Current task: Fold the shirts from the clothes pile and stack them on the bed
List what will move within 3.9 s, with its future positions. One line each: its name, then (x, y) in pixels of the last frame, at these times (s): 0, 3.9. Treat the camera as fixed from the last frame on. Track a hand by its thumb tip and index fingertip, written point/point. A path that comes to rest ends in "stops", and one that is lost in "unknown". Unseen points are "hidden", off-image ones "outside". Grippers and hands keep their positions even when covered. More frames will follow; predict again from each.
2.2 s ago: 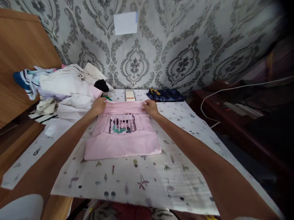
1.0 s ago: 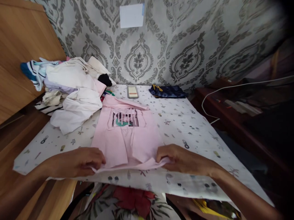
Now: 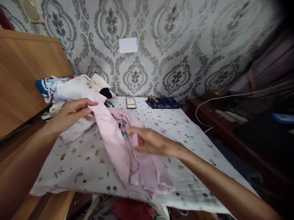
pink printed T-shirt: (129, 153) (186, 139)
white shirt: (77, 127) (71, 89)
left hand: (95, 109)/(98, 108) (80, 84)/(75, 79)
right hand: (136, 152)/(122, 137) (215, 94)/(226, 94)

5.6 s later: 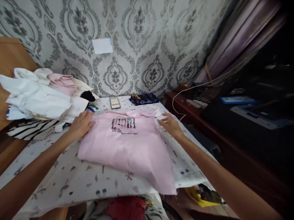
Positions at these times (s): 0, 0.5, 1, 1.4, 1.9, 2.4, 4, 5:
pink printed T-shirt: (128, 142) (127, 143) (137, 157) (136, 151) (134, 148) (134, 147) (141, 151) (127, 154)
left hand: (93, 121)/(93, 117) (90, 147)/(86, 150) (80, 167)/(77, 168) (104, 116)/(105, 114) (105, 107)/(103, 110) (93, 121)/(88, 122) (154, 93)/(153, 94) (130, 111)/(131, 110)
right hand: (157, 119)/(162, 116) (163, 158)/(169, 165) unknown

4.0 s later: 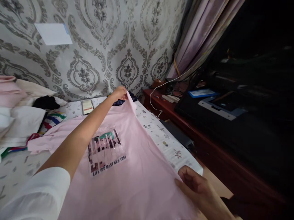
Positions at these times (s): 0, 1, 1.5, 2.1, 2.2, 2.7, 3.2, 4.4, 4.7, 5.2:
pink printed T-shirt: (117, 165) (104, 169) (100, 174) (100, 178) (101, 178) (103, 178) (103, 173) (99, 156) (96, 156) (104, 160)
smartphone: (87, 107) (87, 107) (87, 107) (87, 107) (87, 107) (87, 107) (87, 107) (87, 106) (86, 105) (109, 109)
left hand: (129, 92)/(128, 93) (104, 115)/(106, 114) (100, 123)/(104, 125) (117, 124)/(121, 121) (123, 126)/(126, 122) (126, 127)/(129, 122) (94, 123)/(98, 119) (46, 136)/(48, 135) (47, 136)/(50, 136) (46, 136)/(48, 138)

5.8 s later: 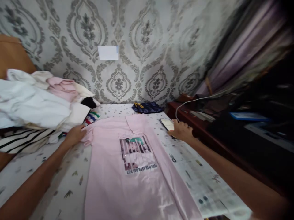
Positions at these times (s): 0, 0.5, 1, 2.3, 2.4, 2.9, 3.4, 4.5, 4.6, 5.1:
pink printed T-shirt: (133, 165) (130, 167) (131, 168) (138, 172) (138, 170) (137, 170) (138, 172) (137, 169) stops
left hand: (86, 130)/(86, 131) (88, 114)/(87, 114) (103, 114)/(102, 112) (114, 136)/(114, 138) (106, 124)/(108, 123) (106, 121)/(106, 122) (103, 119)/(104, 121) (98, 119)/(99, 120) (98, 119)/(99, 120) (98, 130)/(99, 126)
right hand: (167, 131)/(171, 122) (95, 120)/(98, 121) (96, 124)/(99, 122) (123, 116)/(122, 121) (119, 116)/(121, 121) (120, 133)/(116, 131) (128, 135)/(120, 129) (117, 124)/(120, 124) (119, 124)/(119, 124) (122, 126)/(120, 121)

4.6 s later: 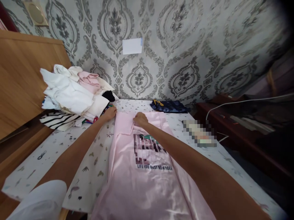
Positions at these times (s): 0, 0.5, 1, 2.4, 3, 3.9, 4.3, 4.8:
pink printed T-shirt: (149, 166) (147, 166) (147, 161) (142, 158) (140, 157) (144, 156) (144, 156) (141, 152)
left hand: (115, 111)/(116, 112) (115, 121)/(116, 118) (121, 112)/(120, 111) (113, 141)/(107, 142) (103, 183)/(94, 184) (126, 209)/(123, 200) outside outside

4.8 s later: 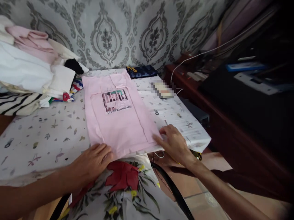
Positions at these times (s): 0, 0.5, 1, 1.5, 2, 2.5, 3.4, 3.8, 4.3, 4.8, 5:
pink printed T-shirt: (119, 115) (119, 116) (117, 120) (118, 118) (117, 114) (119, 115) (122, 115) (121, 113) (120, 113) (122, 124) (122, 125)
left hand: (106, 162)/(112, 159) (113, 154)/(111, 155) (131, 106)/(133, 100) (160, 172)/(169, 153) (148, 157)/(151, 129) (106, 90)/(107, 85) (93, 81)/(91, 79) (90, 77)/(91, 77) (86, 86)/(86, 88) (91, 106)/(93, 105) (89, 108)/(95, 106)
right hand: (156, 134)/(160, 136) (160, 139)/(160, 131) (162, 138)/(159, 142) (166, 138)/(162, 140) (153, 151)/(147, 132) (136, 93)/(132, 93) (119, 75)/(119, 73) (124, 73)/(124, 73) (132, 79)/(132, 80) (135, 92)/(133, 93) (134, 95)/(129, 95)

